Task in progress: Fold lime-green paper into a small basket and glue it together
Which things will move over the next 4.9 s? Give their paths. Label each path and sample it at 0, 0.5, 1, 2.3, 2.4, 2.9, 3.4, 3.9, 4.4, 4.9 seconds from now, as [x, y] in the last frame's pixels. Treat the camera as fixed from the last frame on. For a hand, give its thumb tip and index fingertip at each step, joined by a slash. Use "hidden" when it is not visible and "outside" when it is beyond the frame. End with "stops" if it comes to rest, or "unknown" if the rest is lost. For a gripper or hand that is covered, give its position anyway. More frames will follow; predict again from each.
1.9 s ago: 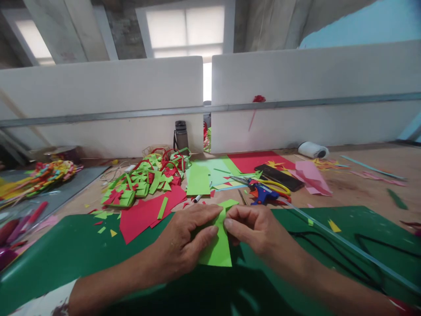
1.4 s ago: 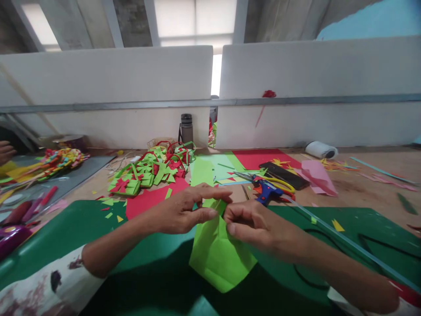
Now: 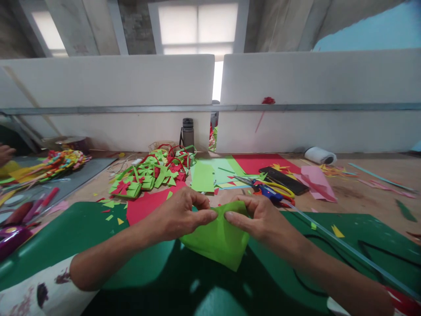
lime-green folded paper basket: [218, 236] [218, 238] [220, 237] [224, 244] [224, 245] [218, 242] [219, 242] [221, 239] [220, 241] [219, 243]
left hand: [217, 216]/[207, 225] [214, 215]/[205, 228] [216, 227]/[217, 216] [216, 236]/[217, 230] [216, 234]/[218, 229] [216, 227]/[219, 224] [216, 227]/[219, 226] [217, 227]/[219, 228] [217, 229]/[221, 227] [221, 235]/[218, 225]
right hand: [226, 214]/[225, 222] [223, 218]/[225, 226] [222, 213]/[224, 225] [222, 215]/[226, 230] [223, 214]/[223, 227] [224, 214]/[220, 223] [227, 234]/[222, 230] [225, 224]/[221, 225] [225, 217]/[227, 227] [223, 224]/[226, 235]

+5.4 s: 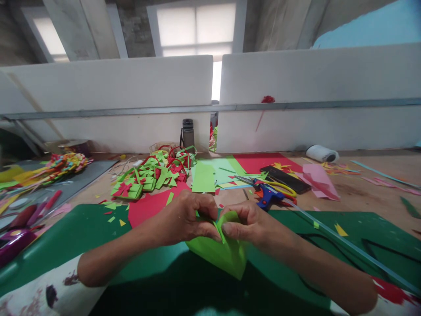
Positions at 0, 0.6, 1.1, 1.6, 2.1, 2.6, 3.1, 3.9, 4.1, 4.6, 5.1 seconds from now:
lime-green folded paper basket: [221, 247] [223, 246] [222, 250] [219, 230] [212, 238] [213, 240] [211, 230] [212, 231] [214, 232] stops
left hand: [230, 243]/[213, 227] [230, 252]/[212, 236] [232, 254]/[215, 229] [222, 221]/[217, 220] [218, 216]/[219, 220] [220, 213]/[219, 216] [217, 212]/[224, 218] [213, 210]/[220, 217] [216, 214]/[223, 220] [208, 204]/[213, 211] [216, 214]/[217, 215]
right hand: [221, 229]/[226, 240] [220, 239]/[223, 234] [224, 244]/[216, 225] [225, 208]/[220, 207] [229, 216]/[226, 222] [232, 212]/[228, 218] [228, 212]/[221, 216] [231, 212]/[223, 213] [230, 215]/[224, 222] [238, 210]/[233, 216] [237, 213]/[232, 217]

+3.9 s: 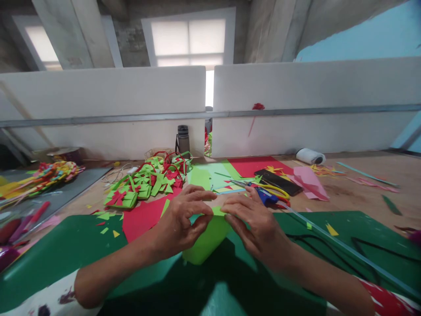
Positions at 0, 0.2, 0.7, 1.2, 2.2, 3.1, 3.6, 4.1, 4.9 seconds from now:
lime-green folded paper basket: [209, 237] [211, 237] [213, 237] [213, 238] [207, 209] [216, 209] [215, 207] [211, 205] [202, 203]
blue hot glue gun: [265, 196] [265, 196] [265, 196] [265, 196] [259, 201] [254, 201] [250, 212] [243, 199] [260, 193]
left hand: [209, 215]/[216, 222] [213, 219]/[220, 225] [204, 209]/[209, 216] [213, 219]/[214, 220] [204, 204]/[204, 206] [213, 199]/[214, 200] [212, 200]/[212, 200] [209, 197]/[210, 198] [196, 199]/[201, 203]
right hand: [227, 217]/[219, 217] [226, 219]/[221, 227] [234, 214]/[229, 220] [233, 217]/[228, 222] [263, 191]/[265, 186] [256, 200]/[254, 196] [250, 200]/[256, 197] [241, 208]/[246, 199] [254, 205]/[248, 200]

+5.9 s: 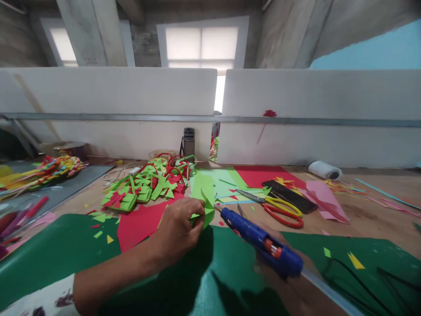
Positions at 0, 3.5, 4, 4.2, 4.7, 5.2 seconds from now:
lime-green folded paper basket: [203, 213] [208, 219] [212, 225] [214, 232] [219, 242] [220, 255]
blue hot glue gun: [260, 240] hidden [258, 211] [256, 216] [273, 228] [273, 228]
left hand: [200, 216]/[203, 220] [203, 216]/[204, 223] [207, 217]/[207, 226] [209, 219]/[210, 227] [214, 226]/[216, 234] [220, 236]/[223, 244]

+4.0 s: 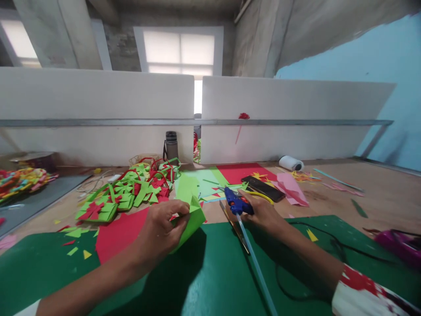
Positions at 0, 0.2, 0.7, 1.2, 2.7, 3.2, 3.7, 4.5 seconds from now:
lime-green folded paper basket: [191, 220] [193, 227] [198, 235] [198, 246] [198, 260] [200, 260] [199, 263] [193, 264]
blue hot glue gun: [236, 204] [234, 209] [242, 215] stops
left hand: [186, 214]/[187, 222] [188, 216]/[190, 223] [193, 221]/[195, 228] [199, 229]/[201, 236] [201, 230]/[206, 238] [201, 232]/[204, 238] [202, 236]/[207, 242] [199, 232]/[202, 238]
right hand: [244, 212]/[235, 190] [241, 217]/[232, 196] [220, 215]/[215, 205] [210, 228]/[207, 228] [209, 235]/[208, 240] [213, 236]/[217, 242] [210, 239]/[216, 247] [207, 233]/[210, 240]

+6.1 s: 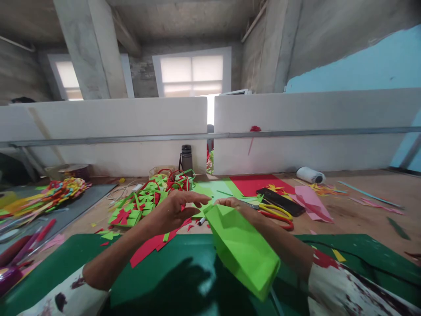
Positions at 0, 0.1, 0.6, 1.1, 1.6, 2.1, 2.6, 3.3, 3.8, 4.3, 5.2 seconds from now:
lime-green folded paper basket: [241, 248] [247, 247] [249, 265] [241, 268] [217, 237] [217, 235] [223, 244] [227, 249] [224, 251] [223, 238] [229, 250]
left hand: [200, 210]/[212, 201] [203, 216]/[218, 205] [206, 210]/[215, 208] [227, 241]/[221, 244] [209, 207]/[210, 223] [208, 214]/[207, 217] [215, 230]/[218, 224] [225, 244]/[226, 234] [226, 229]/[218, 242] [220, 222]/[217, 231] [214, 231]/[226, 230]
right hand: [213, 209]/[219, 216] [214, 209]/[220, 216] [210, 220]/[216, 228] [206, 219]/[207, 227] [222, 224]/[229, 227] [224, 216]/[235, 228] [224, 225]/[226, 232] [223, 225]/[227, 235] [223, 236]/[224, 244] [226, 249]/[222, 220] [246, 242]/[229, 238]

